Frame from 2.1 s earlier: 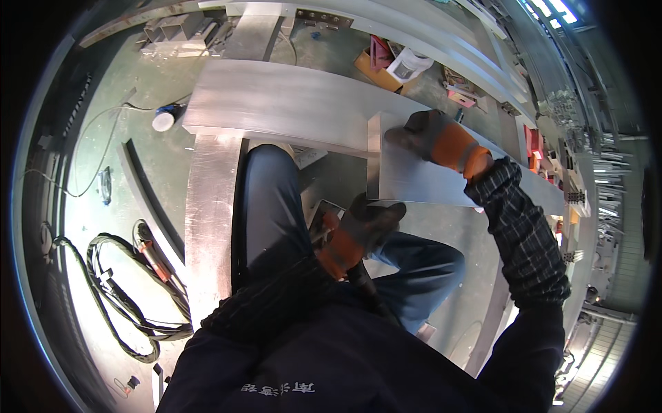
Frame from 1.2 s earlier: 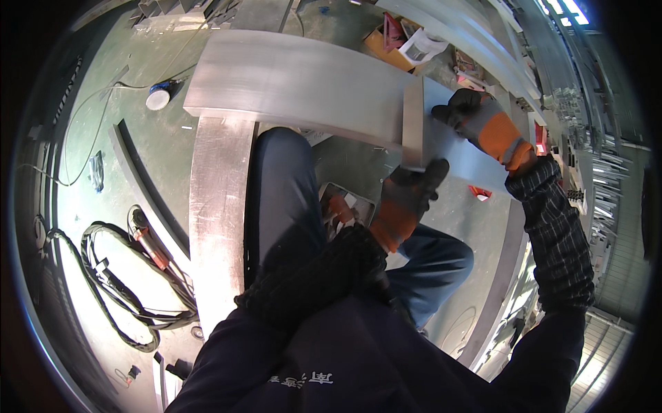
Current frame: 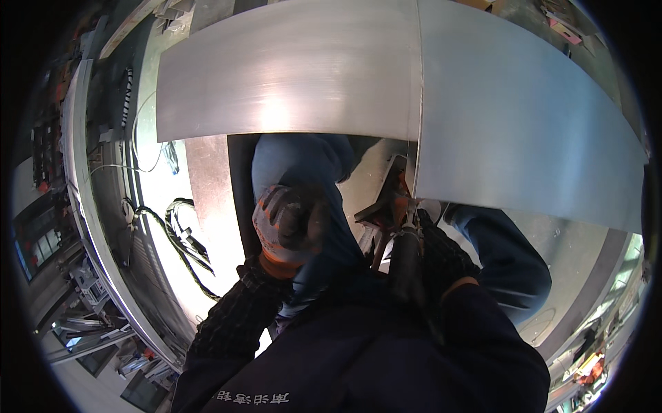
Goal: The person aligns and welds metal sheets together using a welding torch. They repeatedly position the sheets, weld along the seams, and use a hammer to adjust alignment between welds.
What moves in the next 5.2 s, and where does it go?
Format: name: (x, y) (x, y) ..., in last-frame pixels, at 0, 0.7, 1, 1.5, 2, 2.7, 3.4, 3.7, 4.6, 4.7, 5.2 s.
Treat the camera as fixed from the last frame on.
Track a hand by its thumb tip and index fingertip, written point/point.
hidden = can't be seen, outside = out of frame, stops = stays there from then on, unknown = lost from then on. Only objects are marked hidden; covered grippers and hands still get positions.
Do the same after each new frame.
orange mallet with wooden handle: (399, 196) (482, 183) (601, 306) (500, 25) hidden (479, 38) (537, 95) hidden outside outside hidden
left hand: (310, 205)/(309, 189) (425, 294)/(429, 314) (465, 240)/(455, 205) (514, 187)/(516, 172) (518, 189)/(515, 191) (513, 191)/(521, 191) (515, 192)/(522, 183) (516, 186)/(516, 172) (517, 191)/(515, 176) (514, 187)/(513, 171) (467, 231)/(476, 208)
right hand: (384, 189)/(383, 196) (478, 239)/(480, 225) (537, 372)/(568, 311) (558, 198)/(587, 110) unknown

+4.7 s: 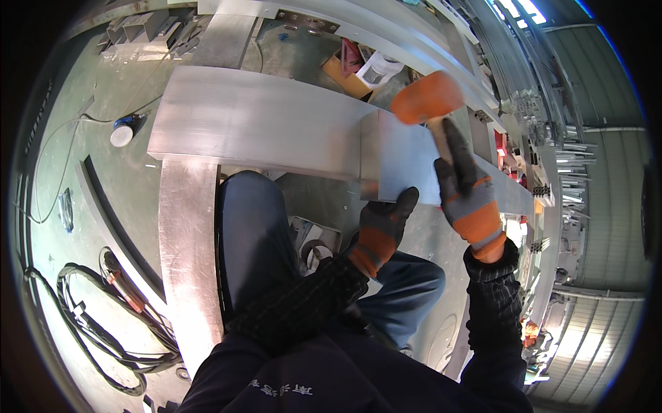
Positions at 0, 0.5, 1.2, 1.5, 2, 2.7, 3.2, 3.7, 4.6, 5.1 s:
orange mallet with wooden handle: (427, 100) (464, 130) (431, 197) (429, 184) (399, 234) (376, 243) (318, 237) (310, 247) hidden hidden
left hand: (413, 199)/(408, 194) (397, 222)/(393, 215) (364, 157)/(353, 152) (366, 177)/(354, 165) (380, 116)/(352, 131) (286, 208)/(286, 195) (279, 226)/(281, 210) (275, 219)/(279, 206) (347, 282)/(348, 276) (296, 317)/(293, 306)
right hand: (446, 165)/(451, 124) (464, 189)/(476, 167) (442, 250)/(442, 230) (446, 249)/(448, 225) (426, 282)/(427, 260) (408, 268)/(398, 258) (323, 259)/(328, 245) (309, 279)/(313, 277) (365, 301)/(363, 291) (357, 297)/(355, 284)

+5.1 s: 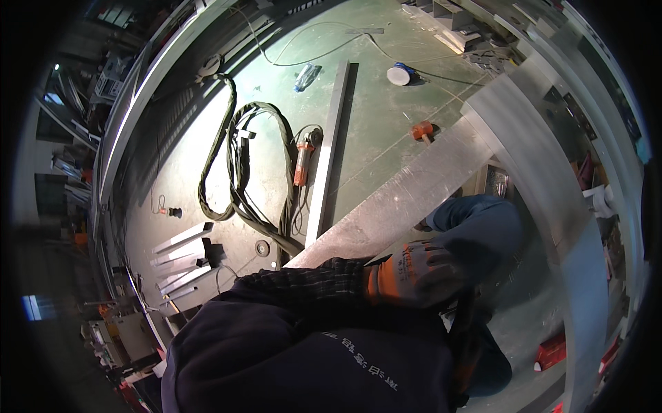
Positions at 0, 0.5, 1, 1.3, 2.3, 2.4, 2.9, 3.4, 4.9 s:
black welding torch: (463, 310) (462, 304) hidden hidden (460, 306) (465, 303) (464, 303) (465, 310) (591, 319)
narrow aluminum bar: hidden hidden hidden hidden hidden (562, 79) (530, 23) (575, 31) (636, 197)
left hand: (447, 286)/(459, 276) (428, 250)/(430, 240) (434, 251)/(438, 243) (441, 253)/(444, 241) (505, 38)/(504, 24) (509, 44)/(511, 32) outside unknown
right hand: (454, 338)/(464, 328) (449, 330)/(459, 311) (447, 301)/(454, 288) (457, 307)/(462, 298) (446, 327)/(463, 299) (448, 327)/(467, 300) (449, 325)/(467, 299) (451, 331)/(474, 300) (581, 346)/(584, 315)

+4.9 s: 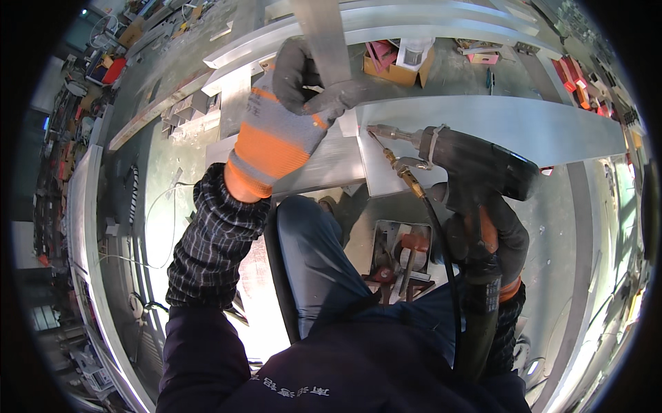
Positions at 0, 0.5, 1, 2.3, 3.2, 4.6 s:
black welding torch: (476, 167) (475, 163) (466, 157) (470, 185) (460, 183) (544, 205)
narrow aluminum bar: (326, 46) (367, 27) (376, 25) (308, 46) (278, 66) (380, 24)
left hand: (356, 96)/(340, 64) (367, 84)/(341, 55) (373, 83)/(347, 52) (351, 76)/(336, 57) (348, 67)/(341, 49) (405, 72)/(375, 42)
right hand: (500, 202)/(462, 180) (496, 191)/(461, 178) (483, 190)/(456, 179) (485, 235)/(453, 204) (467, 236)/(448, 197) (528, 265)/(529, 222)

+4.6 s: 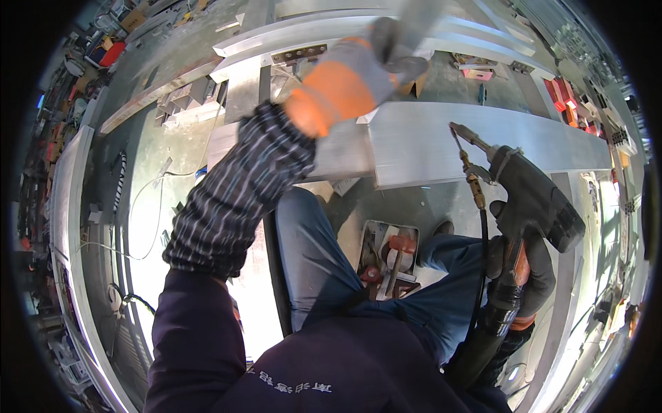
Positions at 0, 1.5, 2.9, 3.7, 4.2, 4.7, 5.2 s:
black welding torch: (533, 196) (491, 154) (451, 138) (447, 137) (454, 141) (457, 144) (455, 149)
narrow aluminum bar: (411, 31) (258, 82) (237, 96) stops
left hand: (418, 75)/(391, 46) (250, 93)/(251, 78) (411, 233)/(407, 181) (407, 228)/(401, 173) (409, 228)/(402, 177) (407, 233)/(401, 181) (410, 227)/(413, 188)
right hand: (520, 248)/(519, 212) (494, 211)/(487, 174) (435, 204)/(445, 170) (433, 202)/(439, 169) (443, 203)/(448, 174) (444, 209)/(447, 183) (448, 212)/(447, 185)

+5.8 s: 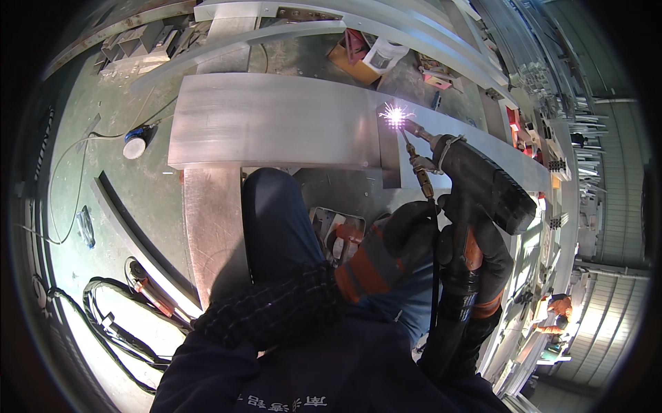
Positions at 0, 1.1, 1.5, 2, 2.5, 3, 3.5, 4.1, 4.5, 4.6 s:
black welding torch: (484, 183) (486, 197) (487, 205) (486, 210) (485, 217) (487, 225) (487, 233) (486, 242) (484, 249) (485, 251)
left hand: (424, 236)/(432, 210) (427, 242)/(431, 226) (426, 243)/(430, 231) (426, 243)/(429, 234) (424, 236)/(428, 225) (426, 238)/(430, 224) (420, 221)/(427, 221) (421, 221)/(427, 225) (419, 225)/(427, 224) (415, 226)/(426, 226)
right hand: (466, 235)/(470, 207) (478, 239)/(466, 219) (470, 249)/(468, 222) (472, 254)/(469, 231) (470, 263)/(468, 236) (459, 273)/(467, 243) (475, 273)/(470, 249) (459, 285)/(473, 255) (469, 291)/(469, 263) (470, 291)/(467, 265)

